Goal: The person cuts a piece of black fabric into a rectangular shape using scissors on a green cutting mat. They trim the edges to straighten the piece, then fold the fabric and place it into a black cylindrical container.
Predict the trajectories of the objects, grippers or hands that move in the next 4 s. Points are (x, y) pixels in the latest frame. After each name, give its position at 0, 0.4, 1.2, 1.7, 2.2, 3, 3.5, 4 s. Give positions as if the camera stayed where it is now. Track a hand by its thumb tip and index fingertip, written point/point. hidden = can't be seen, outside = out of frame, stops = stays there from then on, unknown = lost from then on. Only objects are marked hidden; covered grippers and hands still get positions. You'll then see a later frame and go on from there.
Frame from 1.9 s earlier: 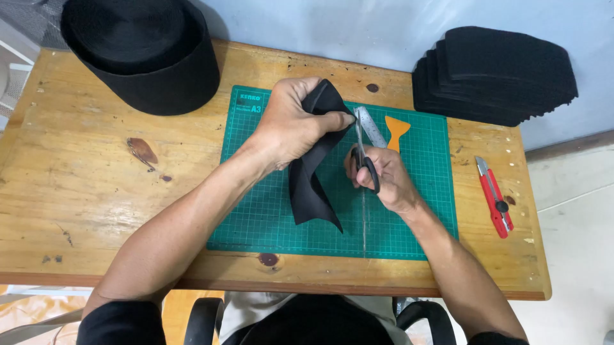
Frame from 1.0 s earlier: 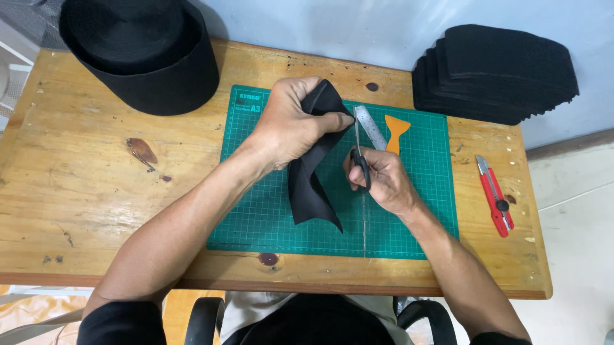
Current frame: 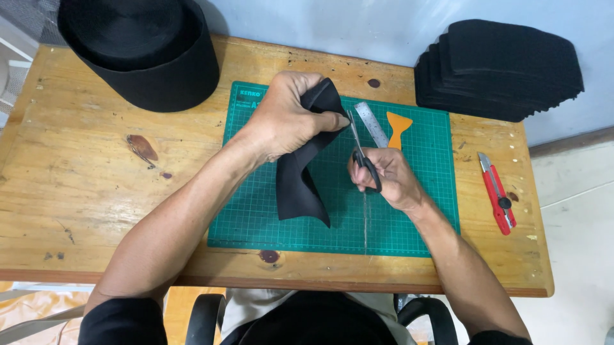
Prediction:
black fabric strip: (298, 163) (301, 161) (343, 180) (331, 160) (332, 163) (332, 164) (328, 165) (325, 163)
black-handled scissors: (360, 151) (371, 142) (431, 123) (382, 139) (373, 146) stops
left hand: (340, 119)/(335, 113) (347, 111)/(340, 109) (379, 140)/(368, 134) (356, 109)/(338, 114) stops
right hand: (352, 170)/(357, 184) (362, 156)/(363, 172) (394, 135)/(421, 120) (371, 156)/(361, 171) (362, 160)/(357, 174) (357, 159)/(354, 171) (352, 160)/(352, 172) (357, 159)/(356, 176)

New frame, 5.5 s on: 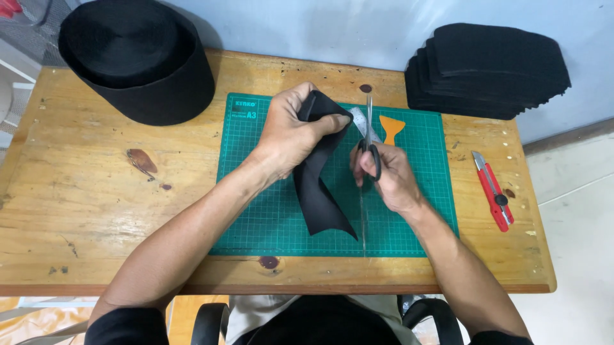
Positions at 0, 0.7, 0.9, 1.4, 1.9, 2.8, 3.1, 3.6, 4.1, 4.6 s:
black fabric strip: (312, 168) (332, 187) (334, 186) (314, 189) (304, 121) (305, 99) (297, 83) (284, 70) (288, 63) (291, 63)
black-handled scissors: (368, 140) (434, 110) (413, 119) (402, 121) (414, 115) (394, 124) (377, 136) (364, 148) stops
left hand: (340, 117)/(331, 114) (357, 141)/(345, 130) (355, 136)/(340, 126) (347, 138)/(343, 134) (376, 154)/(349, 153) (367, 145)/(354, 139) (348, 109)/(321, 103) (347, 101)/(330, 100) (352, 106)/(336, 107) (354, 105)/(336, 109)
right hand: (357, 151)/(354, 173) (410, 121)/(421, 114) (391, 131)/(400, 121) (381, 139)/(395, 125) (390, 127)/(412, 118) (371, 139)/(388, 129) (367, 148)/(364, 158) (354, 161)/(358, 173) (352, 161)/(360, 175) (352, 161)/(361, 178)

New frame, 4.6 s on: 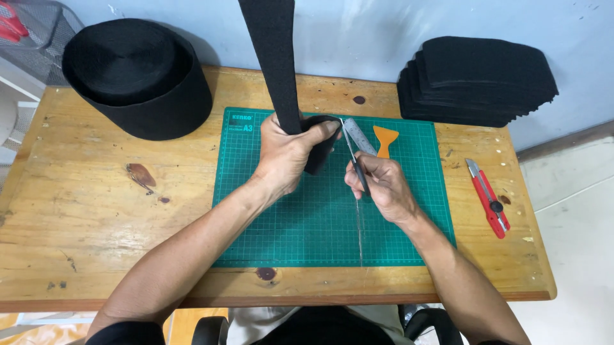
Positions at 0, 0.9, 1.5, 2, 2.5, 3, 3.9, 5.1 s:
black fabric strip: (280, 81) (280, 86) (285, 99) (287, 97) (296, 102) (300, 100) (305, 96) (313, 93)
black-handled scissors: (355, 160) (352, 164) (353, 170) stops
left hand: (342, 120)/(325, 124) (341, 126)/(325, 133) (345, 137)/(330, 145) (344, 140)/(333, 146) (353, 144)/(342, 150) (351, 147)/(342, 155) (349, 146)/(339, 150) (339, 148)/(320, 144)
right hand: (343, 173)/(352, 190) (339, 178)/(347, 195) (340, 182)/(340, 193) (343, 183)/(341, 196) (341, 185)/(335, 185) (347, 186)/(338, 191) (344, 187)/(336, 194) (342, 192)/(340, 197)

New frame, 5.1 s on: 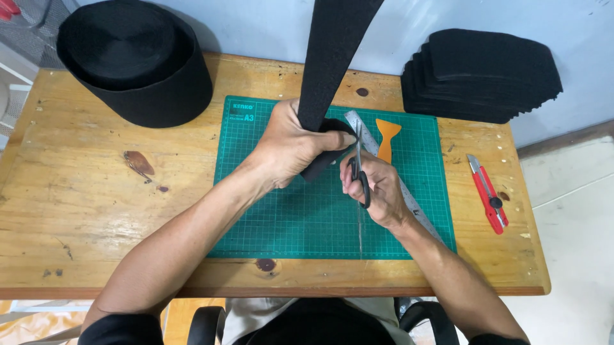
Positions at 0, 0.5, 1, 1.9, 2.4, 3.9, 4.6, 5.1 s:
black fabric strip: (322, 81) (323, 81) (324, 80) (318, 77) (300, 71) stops
black-handled scissors: (359, 165) (355, 166) (353, 168) (355, 167) (378, 152) (356, 158) stops
left hand: (346, 139)/(328, 134) (344, 145)/(328, 136) (339, 147)/(325, 136) (328, 141)/(316, 130) (334, 110)/(318, 108) (346, 118)/(332, 111) stops
right hand: (349, 184)/(344, 188) (346, 186)/(343, 191) (344, 190)/(343, 195) (351, 188)/(349, 199) (376, 171)/(363, 180) (344, 176)/(349, 192) stops

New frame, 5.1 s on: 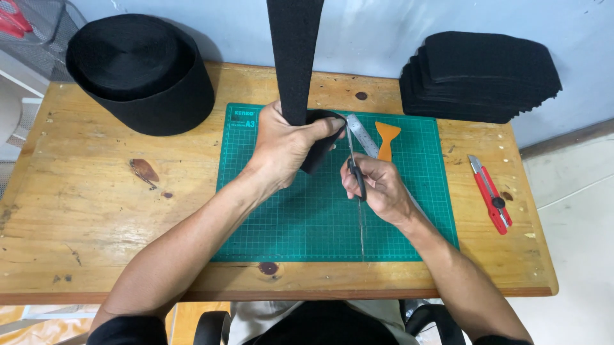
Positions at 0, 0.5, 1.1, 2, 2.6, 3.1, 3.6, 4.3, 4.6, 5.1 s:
black fabric strip: (293, 79) (307, 84) (300, 126) (321, 183) (323, 177) (322, 177) (322, 177) (331, 192) stops
black-handled scissors: (353, 161) (392, 141) (350, 159) (365, 156) (358, 158) (358, 159) (358, 159) (357, 165) stops
left hand: (343, 122)/(329, 115) (347, 131)/(337, 127) (299, 71)/(287, 74) (345, 118)/(330, 118) (341, 122)/(327, 128) (339, 124)/(327, 128) (342, 123)/(328, 127) (346, 132)/(334, 137) (350, 134)/(338, 139) (353, 137)/(342, 141)
right hand: (341, 179)/(345, 197) (377, 159)/(369, 148) (336, 182)/(350, 155) (351, 173)/(358, 186) (343, 174)/(352, 188) (342, 173)/(352, 187) (343, 173)/(350, 188) (341, 175)/(342, 183) (345, 174)/(345, 182) (346, 177)/(347, 184)

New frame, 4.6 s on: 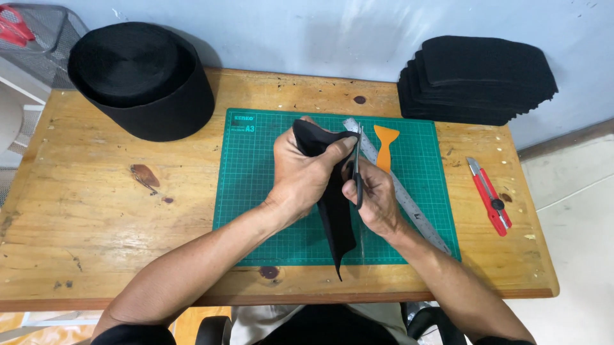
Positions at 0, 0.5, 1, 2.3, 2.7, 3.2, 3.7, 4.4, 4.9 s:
black fabric strip: (333, 198) (333, 199) (330, 197) (301, 194) (294, 191) (290, 190) (287, 191) (282, 190) (278, 187)
black-handled scissors: (357, 168) (358, 170) (359, 170) (355, 174) (352, 174) (351, 176) stops
left hand: (349, 137)/(337, 143) (352, 141)/(341, 145) (351, 143)/(339, 144) (343, 146)/(328, 144) (340, 147)/(327, 144) (338, 145)/(330, 137) (334, 146)/(328, 137) (332, 147)/(328, 139) (329, 145)/(325, 135)
right hand: (344, 178)/(344, 186) (345, 180)/(346, 187) (345, 181)/(347, 192) (342, 189)/(342, 196) (341, 193)/(342, 200) (342, 192)/(340, 201) (342, 195)/(341, 204) (340, 199)/(342, 207) (337, 197)/(344, 211)

